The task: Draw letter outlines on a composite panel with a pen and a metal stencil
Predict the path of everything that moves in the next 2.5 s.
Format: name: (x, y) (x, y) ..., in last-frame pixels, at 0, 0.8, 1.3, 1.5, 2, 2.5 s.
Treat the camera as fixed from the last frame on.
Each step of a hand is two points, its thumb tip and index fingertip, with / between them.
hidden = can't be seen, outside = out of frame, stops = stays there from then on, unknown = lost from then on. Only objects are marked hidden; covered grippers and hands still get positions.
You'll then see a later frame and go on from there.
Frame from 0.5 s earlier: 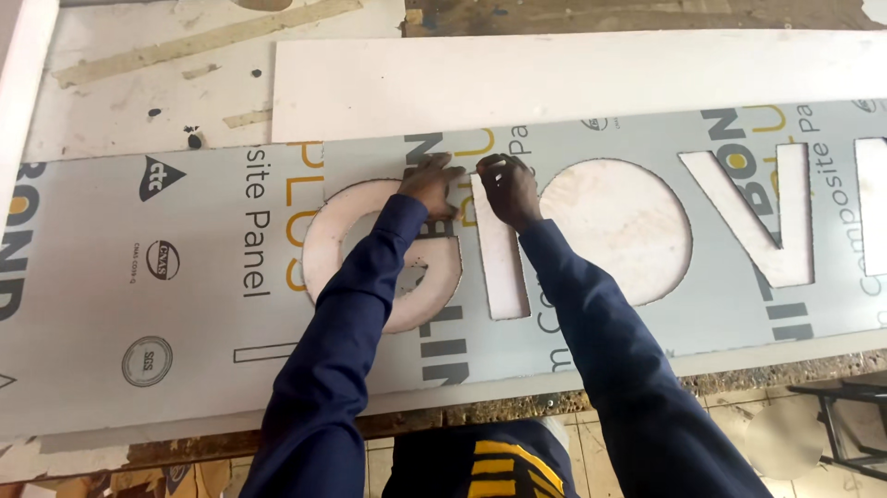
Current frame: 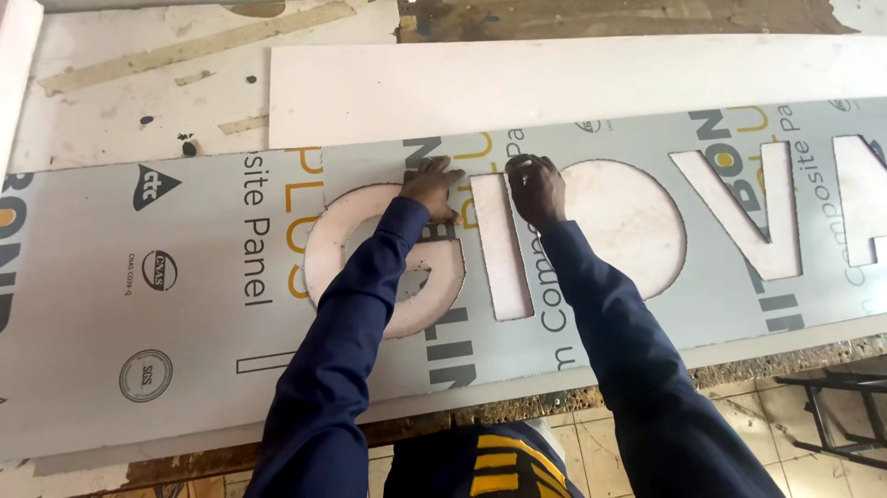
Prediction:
thin pen: (518, 166) (487, 180) (497, 224) (501, 234) (515, 282) (514, 286)
left hand: (462, 224)/(463, 175) (463, 222)/(464, 174) (466, 229)/(464, 173) (470, 240)/(462, 173) stops
right hand: (510, 167)/(507, 172) (480, 177)/(479, 187) (488, 219)/(488, 226) (493, 231)/(490, 239) (503, 280)/(501, 286) (504, 286)/(503, 291)

